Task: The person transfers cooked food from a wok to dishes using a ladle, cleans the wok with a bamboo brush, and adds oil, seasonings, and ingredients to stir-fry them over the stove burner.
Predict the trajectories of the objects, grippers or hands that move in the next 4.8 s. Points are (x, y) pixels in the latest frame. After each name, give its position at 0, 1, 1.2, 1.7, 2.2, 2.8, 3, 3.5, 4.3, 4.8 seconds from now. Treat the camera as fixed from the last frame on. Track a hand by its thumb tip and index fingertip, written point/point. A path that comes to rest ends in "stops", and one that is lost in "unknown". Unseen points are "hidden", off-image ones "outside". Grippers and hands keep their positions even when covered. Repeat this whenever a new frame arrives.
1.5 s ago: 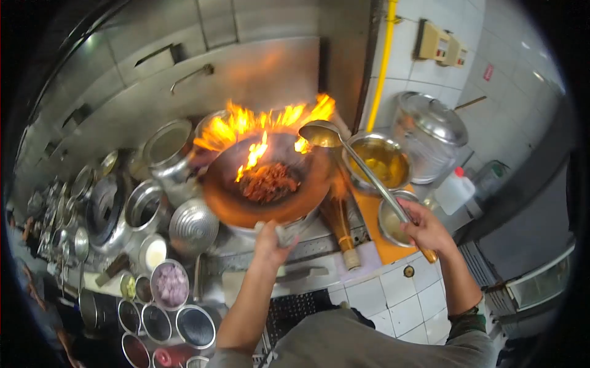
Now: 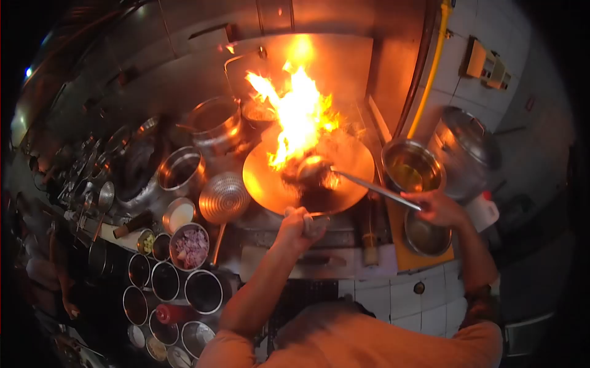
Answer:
black wok: (309, 172) (309, 166) (307, 160) (316, 166) (297, 158) (306, 156) stops
steel ladle with wooden handle: (369, 186) (376, 168) (390, 153) (356, 176) (372, 205) (323, 219) (278, 242) outside hidden hidden
grey folded cloth: (313, 224) (316, 211) (323, 219) (314, 211) (309, 246) (305, 207) (300, 277) (258, 367) outside outside
red-glazed cooked meat: (312, 177) (313, 172) (309, 139) (334, 169) (339, 190) (274, 190) (193, 209) outside hidden hidden
left hand: (303, 205)/(310, 206) (305, 195)/(316, 194) (323, 211)/(326, 204) (307, 199)/(319, 198) (310, 242)/(313, 236) (294, 195)/(307, 198) (290, 258)/(303, 259) outside/(249, 357) outside outside
right hand: (419, 216)/(404, 196) (406, 199)/(397, 182) (410, 177)/(402, 168) (390, 169)/(386, 170) (395, 205)/(392, 207) (353, 236)/(344, 233) (331, 272)/(309, 255) outside unknown

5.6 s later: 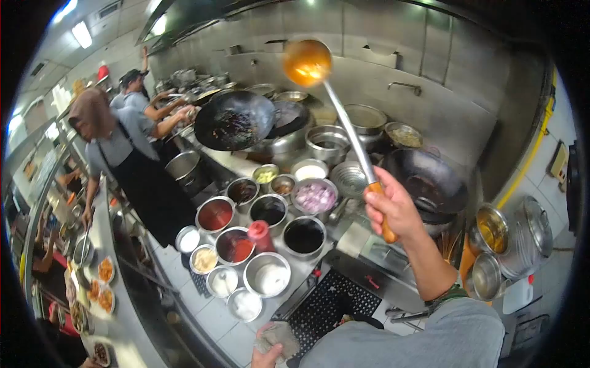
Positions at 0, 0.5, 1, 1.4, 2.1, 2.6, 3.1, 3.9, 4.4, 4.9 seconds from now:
steel ladle with wooden handle: (350, 136) (386, 120) (412, 117) (448, 158) (424, 119) (372, 120) (387, 113) (434, 178) (412, 177) (415, 176)
bamboo wok brush: (451, 248) (451, 248) (451, 248) (451, 248) (451, 248) (451, 248) (451, 248) (451, 248) (454, 248) (478, 196)
grey folded cloth: (279, 339) (360, 235) (351, 237) (356, 233) stops
left hand: (284, 346)/(272, 326) (366, 233)/(354, 230) (362, 236)/(347, 234) (389, 244)/(373, 221) (379, 251)/(373, 237) (345, 244)/(336, 240) (338, 254)/(330, 249) (425, 166)/(435, 180) (392, 182)/(390, 176) (410, 177)/(400, 175)
right hand: (370, 194)/(366, 170) (385, 132)/(385, 133) (422, 120)/(425, 123) (455, 162)/(456, 163) (432, 146)/(429, 136) (374, 120)/(377, 122) (392, 111)/(393, 113) (439, 196)/(431, 199) (447, 267)/(448, 265) (478, 217)/(488, 200)

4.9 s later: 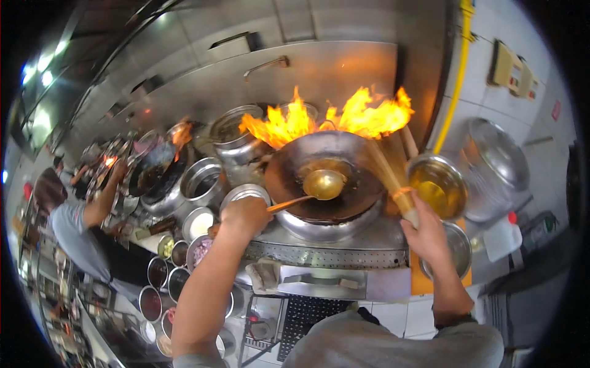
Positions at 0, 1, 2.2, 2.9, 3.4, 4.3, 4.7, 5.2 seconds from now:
steel ladle with wooden handle: (281, 205) (293, 175) (425, 204) hidden hidden (398, 174) stops
bamboo wok brush: (392, 182) (365, 155) (387, 146) (318, 163) (323, 180) (345, 168) (349, 159) (332, 161)
left hand: (271, 215)/(261, 213) (252, 192)/(249, 187) (430, 224)/(421, 224) (334, 223)/(325, 222) (338, 225)/(337, 222) (341, 223)/(334, 222) (341, 228)/(331, 224) (339, 232)/(330, 230)
right hand: (398, 218)/(408, 186) (384, 162)/(382, 158) (414, 169)/(413, 150) (335, 167)/(340, 163) (343, 179)/(344, 175) (358, 174)/(361, 168) (362, 173)/(362, 166) (349, 177)/(350, 174)

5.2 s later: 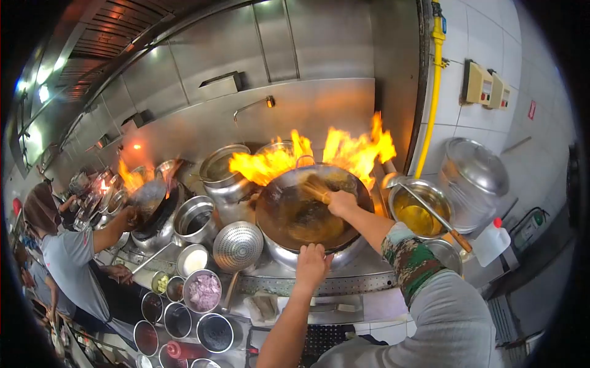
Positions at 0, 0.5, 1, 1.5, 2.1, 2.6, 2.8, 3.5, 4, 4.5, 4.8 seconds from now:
black wok: (314, 208) (316, 206) (316, 205) (318, 204) (303, 179) (260, 154) (275, 157) (308, 206) (312, 206) stops
bamboo wok brush: (320, 192) (286, 211) (345, 207) (366, 188) (416, 189) (439, 238) (438, 228) (327, 164) (310, 192) (310, 223) (369, 156)
left hand: (332, 257)/(324, 256) (329, 255)/(320, 251) (327, 254)/(318, 251) (333, 252)/(320, 251) (301, 210)/(283, 212) (236, 137)/(231, 148) (260, 152)/(252, 166) (333, 250)/(323, 251) (325, 249)/(323, 245) stops
right hand: (337, 206)/(338, 204) (310, 224)/(309, 212) (363, 200)/(364, 199) (384, 199)/(381, 188) (445, 214)/(443, 199) (461, 269)/(462, 253) (461, 261)/(461, 247) (336, 183)/(339, 176) (323, 205)/(322, 197) (334, 222)/(331, 215) (377, 189)/(386, 172)

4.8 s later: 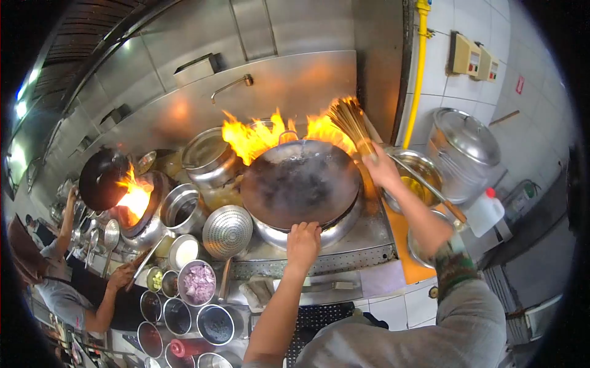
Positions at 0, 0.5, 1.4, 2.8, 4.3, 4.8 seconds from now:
steel ladle with wooden handle: (422, 181) (422, 181) (427, 206) hidden hidden (413, 189)
bamboo wok brush: (355, 131) (374, 247) stops
left hand: (319, 232)/(318, 226) (310, 263)/(303, 248) (285, 315)/(281, 304) (263, 356)/(254, 352) unknown
right hand: (366, 165)/(374, 146) (407, 229)/(412, 216) (426, 224)/(428, 211) (209, 287)/(198, 278) (208, 251)/(204, 245) unknown

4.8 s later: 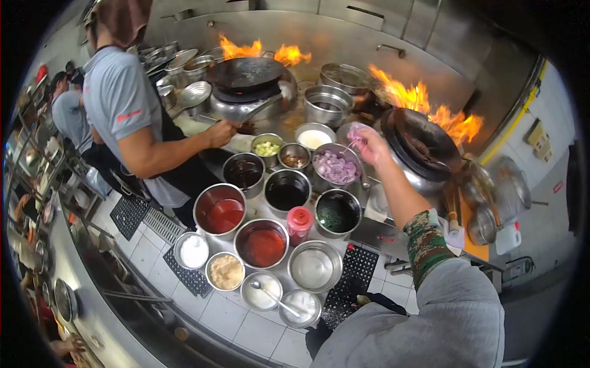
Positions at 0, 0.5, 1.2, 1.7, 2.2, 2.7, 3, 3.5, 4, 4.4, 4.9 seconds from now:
steel ladle with wooden handle: (484, 189) (484, 189) (484, 174) (480, 166) (434, 149) (322, 260) (329, 267) (394, 209) (452, 168) (460, 164) (459, 163)
small steel ingredient bowl: hidden hidden (437, 110) (411, 110) (334, 137) outside outside hidden hidden hidden hidden
mixed sliced vegetables and meat: hidden hidden (418, 131) (424, 144) (424, 144) (424, 144) (424, 144) (424, 144) (424, 144) (425, 143) (427, 133)

